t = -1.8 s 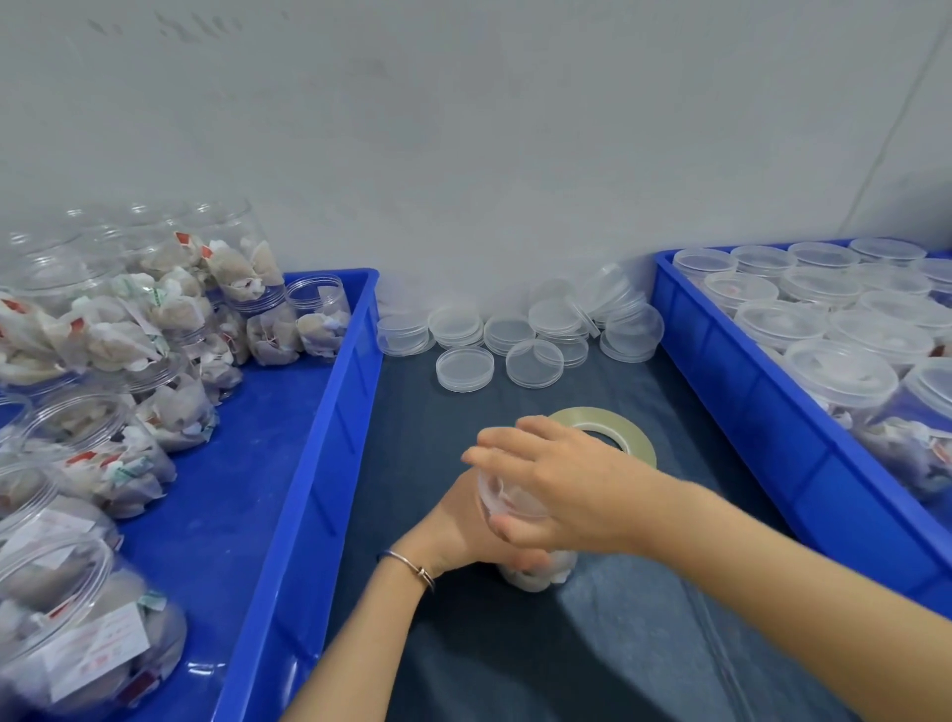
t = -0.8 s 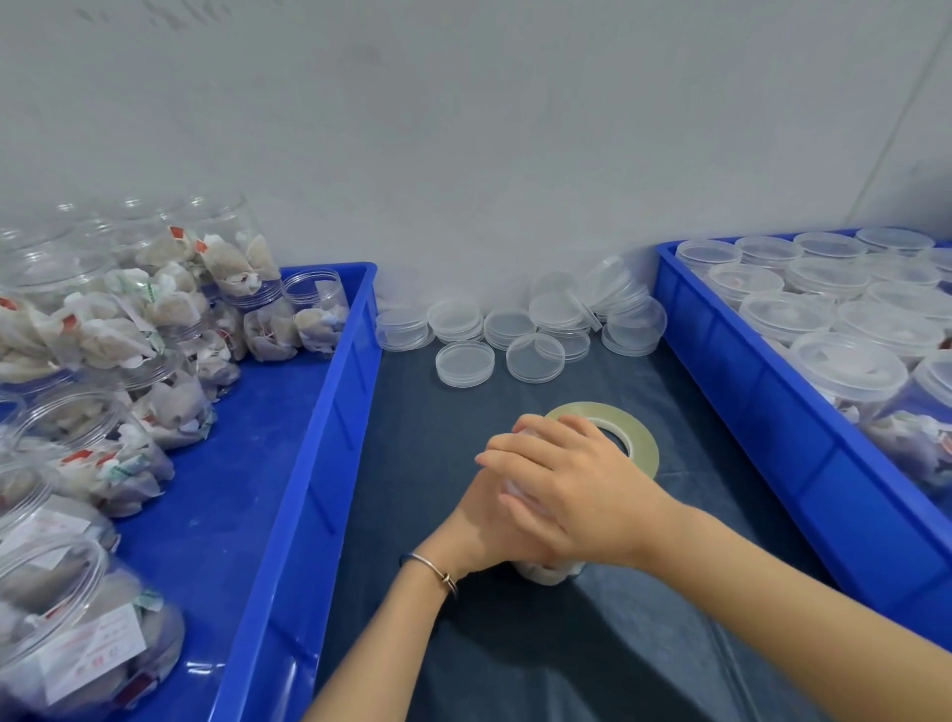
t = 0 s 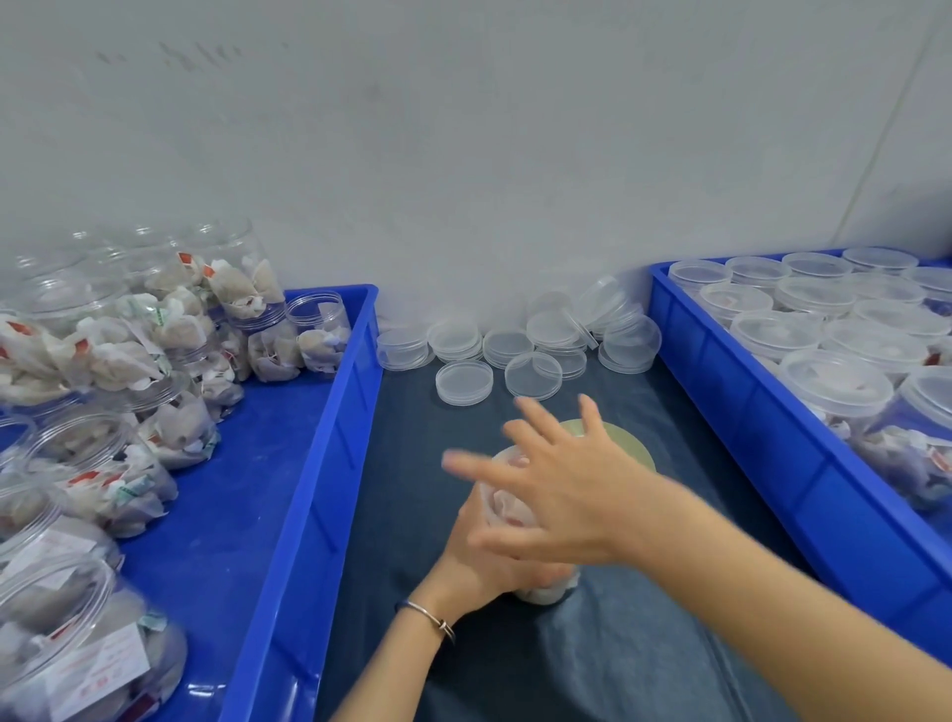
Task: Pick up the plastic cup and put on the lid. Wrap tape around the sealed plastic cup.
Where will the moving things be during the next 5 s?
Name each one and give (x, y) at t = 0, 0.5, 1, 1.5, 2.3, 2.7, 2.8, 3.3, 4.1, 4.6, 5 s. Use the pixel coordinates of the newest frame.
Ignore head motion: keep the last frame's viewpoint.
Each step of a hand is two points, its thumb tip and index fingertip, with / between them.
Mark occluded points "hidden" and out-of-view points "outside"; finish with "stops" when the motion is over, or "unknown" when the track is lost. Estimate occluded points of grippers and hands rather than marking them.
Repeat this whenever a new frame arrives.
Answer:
clear plastic cup of sachets: (538, 563) (540, 537) (507, 485) stops
round clear plastic lid: (524, 491) (535, 491) (500, 438) stops
yellowish tape roll: (598, 463) (598, 463) (630, 490) (630, 473) (626, 520) (628, 522) (631, 524) (620, 519) (619, 522) (622, 533) (661, 482)
left hand: (574, 555)/(542, 476) (576, 547)/(526, 473) (533, 471)/(448, 416) (613, 468)/(594, 401) (561, 479)/(568, 457) (570, 497)/(565, 487) (576, 498)/(567, 494) (561, 491)/(555, 476) (555, 485)/(546, 479) (547, 504)/(550, 501) (491, 503)/(494, 513)
right hand: (456, 529)/(441, 449) (537, 429)/(507, 412) (598, 511)/(618, 508) (628, 500)/(630, 508) (601, 573)/(617, 545) (602, 583)/(626, 554) (604, 584)/(628, 555) (591, 579)/(615, 549) (606, 573)/(619, 558) (606, 590)/(617, 573) (592, 503)/(592, 406)

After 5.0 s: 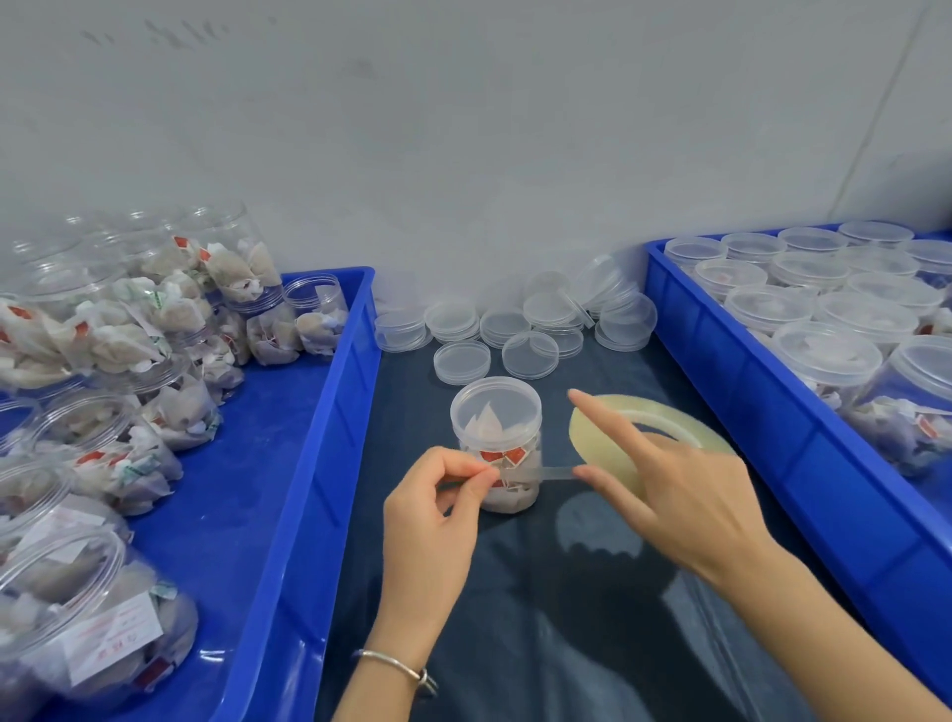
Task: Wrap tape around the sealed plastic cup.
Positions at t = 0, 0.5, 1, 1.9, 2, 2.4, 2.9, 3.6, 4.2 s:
yellowish tape roll: (650, 445) (624, 404) (615, 409) (612, 411) (612, 410) (609, 416) (605, 434) (618, 370) (596, 346)
left hand: (487, 473)/(490, 481) (468, 468)/(470, 480) (463, 458)/(462, 472) (466, 444)/(446, 412) (465, 440)/(458, 402) (537, 465)/(487, 415) (528, 462)/(485, 412) (527, 467)/(485, 414) (520, 471)/(479, 418)
right hand: (584, 468)/(584, 376) (547, 444)/(537, 398) (537, 439)/(532, 407) (535, 434)/(534, 410) (534, 436)/(534, 412) (525, 435)/(524, 389) (614, 431)/(640, 455) (592, 397)/(636, 403) (564, 381)/(608, 379)

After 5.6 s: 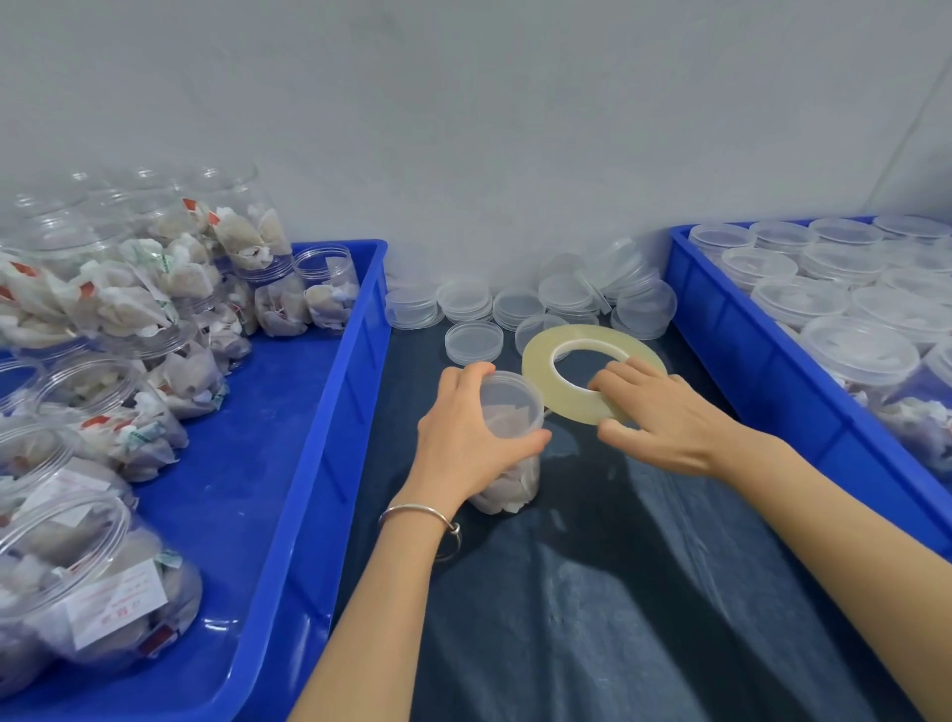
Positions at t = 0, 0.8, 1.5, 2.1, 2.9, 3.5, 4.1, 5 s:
clear plastic cup of sachets: (504, 462) (511, 463) (515, 473) (510, 477) (500, 474) stops
round clear plastic lid: (503, 405) (514, 413) (524, 414) (520, 421) (510, 420) (509, 415) (505, 420) (498, 416)
yellowish tape roll: (593, 372) (569, 349) (593, 377) (630, 360) (578, 364) (558, 375) (568, 376) (595, 381)
left hand: (550, 428)/(499, 360) (529, 460)/(542, 376) (570, 423)/(549, 392) (560, 449)/(557, 412) (497, 472)/(524, 401) (558, 427)/(523, 383) (537, 446)/(522, 388) (536, 453)/(505, 373)
right hand: (603, 423)/(597, 407) (566, 382)/(586, 376) (584, 408)/(602, 406) (623, 384)/(641, 383) (559, 389)/(583, 382) (537, 393)/(567, 397) (540, 403)/(568, 394) (570, 405)/(597, 401)

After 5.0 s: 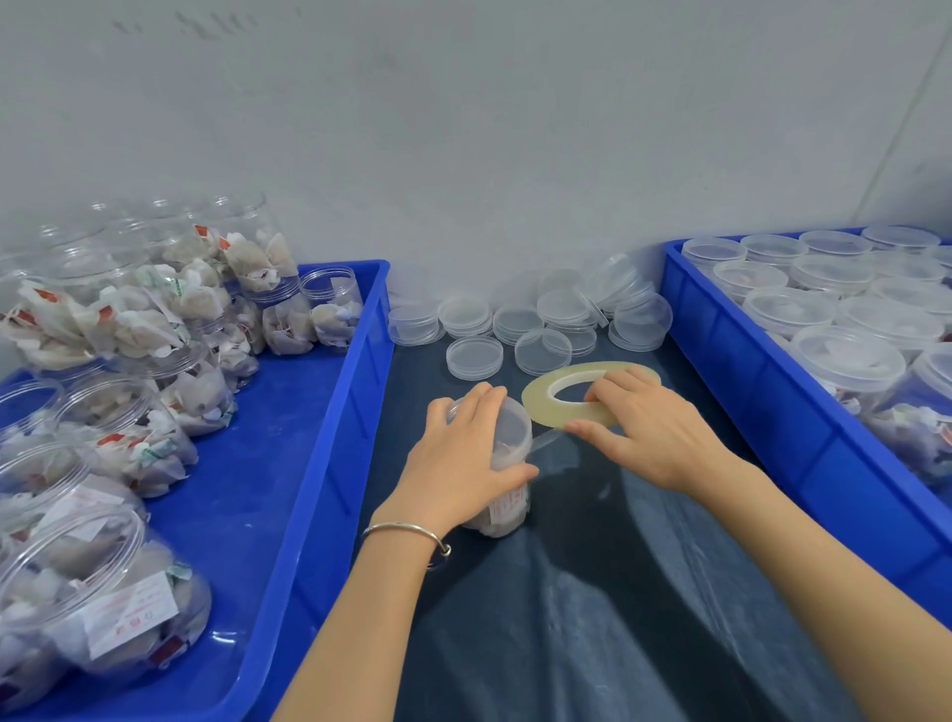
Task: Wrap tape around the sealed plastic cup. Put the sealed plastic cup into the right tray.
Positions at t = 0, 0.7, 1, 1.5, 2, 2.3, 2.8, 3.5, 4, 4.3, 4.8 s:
clear plastic cup of sachets: (497, 484) (499, 482) (499, 474) (500, 488) (501, 483) (501, 478) (470, 431) (697, 421) outside outside (919, 409)
round clear plastic lid: (497, 429) (500, 427) (496, 419) (494, 420) (493, 422) (492, 417) hidden hidden outside outside outside
yellowish tape roll: (591, 393) (573, 382) (564, 373) (572, 383) (570, 388) (581, 388) (561, 432) (600, 447) stops
left hand: (534, 463)/(504, 387) (557, 449)/(513, 392) (547, 435)/(523, 401) (546, 434)/(542, 406) (548, 421)/(540, 413) (541, 414)/(536, 406) (493, 357)/(493, 349) (645, 404)/(666, 342) unknown
right hand: (566, 417)/(594, 413) (547, 404)/(570, 395) (546, 407)/(564, 400) (556, 417)/(575, 405) (553, 418)/(563, 411) (554, 412)/(572, 411) (521, 443)/(539, 451) (589, 411)/(622, 354) (920, 409)/outside (909, 460)/(937, 443) (933, 401)/outside

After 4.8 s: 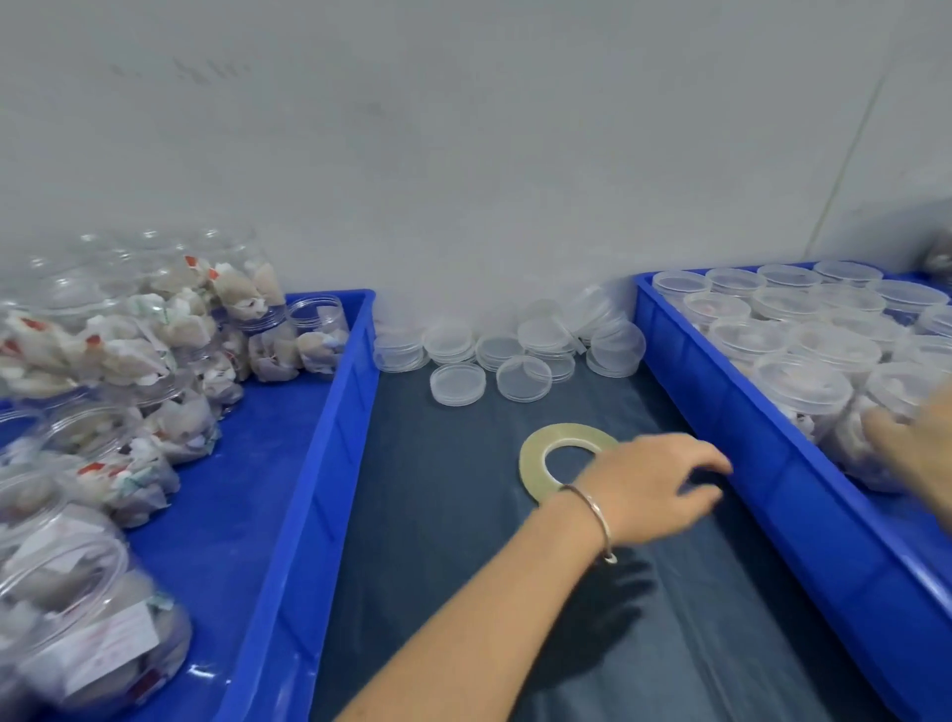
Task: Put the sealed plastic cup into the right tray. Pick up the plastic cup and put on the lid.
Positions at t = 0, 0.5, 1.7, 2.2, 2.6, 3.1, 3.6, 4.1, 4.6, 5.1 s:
clear plastic cup of sachets: (320, 336) (320, 336) (310, 341) (428, 382) (495, 473) (510, 485) (511, 483) (512, 486) (511, 486) (508, 505)
round clear plastic lid: (457, 383) (457, 383) (457, 383) (457, 383) (457, 383) (457, 379) (449, 395) (510, 434) (504, 447) (494, 453)
left hand: (712, 482)/(724, 458) (304, 392)/(306, 378) (311, 313)/(307, 318) (443, 355)/(443, 363) (434, 388)/(438, 372) (463, 410)/(459, 401) (405, 396)/(407, 363) (460, 411)/(492, 411) (551, 512)/(489, 402) (529, 509)/(505, 447)
right hand: (871, 421)/(950, 376) (282, 451)/(301, 385) (261, 503)/(271, 423) (402, 441)/(449, 394) (465, 518)/(503, 441) (484, 533)/(521, 449) (484, 534)/(521, 452) (483, 533)/(521, 452) (496, 419)/(484, 372) (466, 478)/(464, 456)

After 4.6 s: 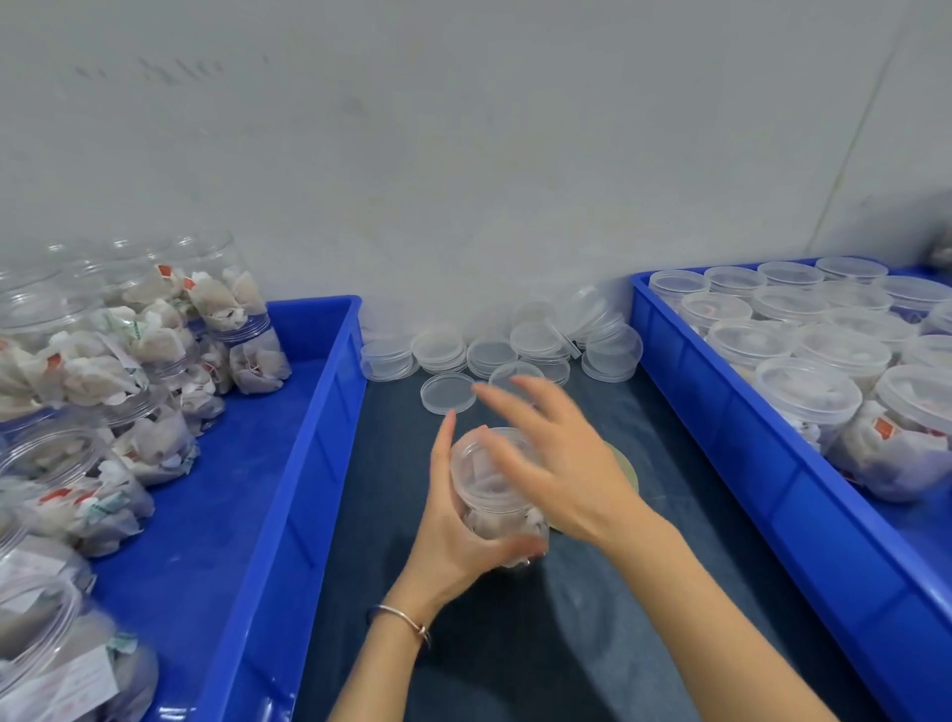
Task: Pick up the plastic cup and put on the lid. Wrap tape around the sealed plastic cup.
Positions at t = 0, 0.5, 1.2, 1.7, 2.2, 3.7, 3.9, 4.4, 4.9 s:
yellowish tape roll: (586, 479) (586, 479) (586, 479) (586, 479) (579, 482) (580, 511) (586, 495) (577, 505) (577, 505)
clear plastic cup of sachets: (503, 509) (501, 527) (501, 533) (501, 538) (498, 524) (500, 536) stops
left hand: (546, 538)/(479, 418) (524, 530)/(497, 465) (462, 464)/(480, 453) (555, 522)/(511, 449) (505, 523)/(444, 458) (512, 460)/(522, 480) (509, 460)/(512, 454) (511, 466)/(519, 479) (506, 465)/(512, 471)
right hand: (484, 440)/(472, 387) (454, 501)/(453, 476) (451, 477)/(469, 433) (437, 486)/(435, 451) (570, 531)/(582, 505) (542, 552)/(573, 541) (549, 530)/(581, 519) (541, 538)/(571, 530) (545, 559)/(567, 536)

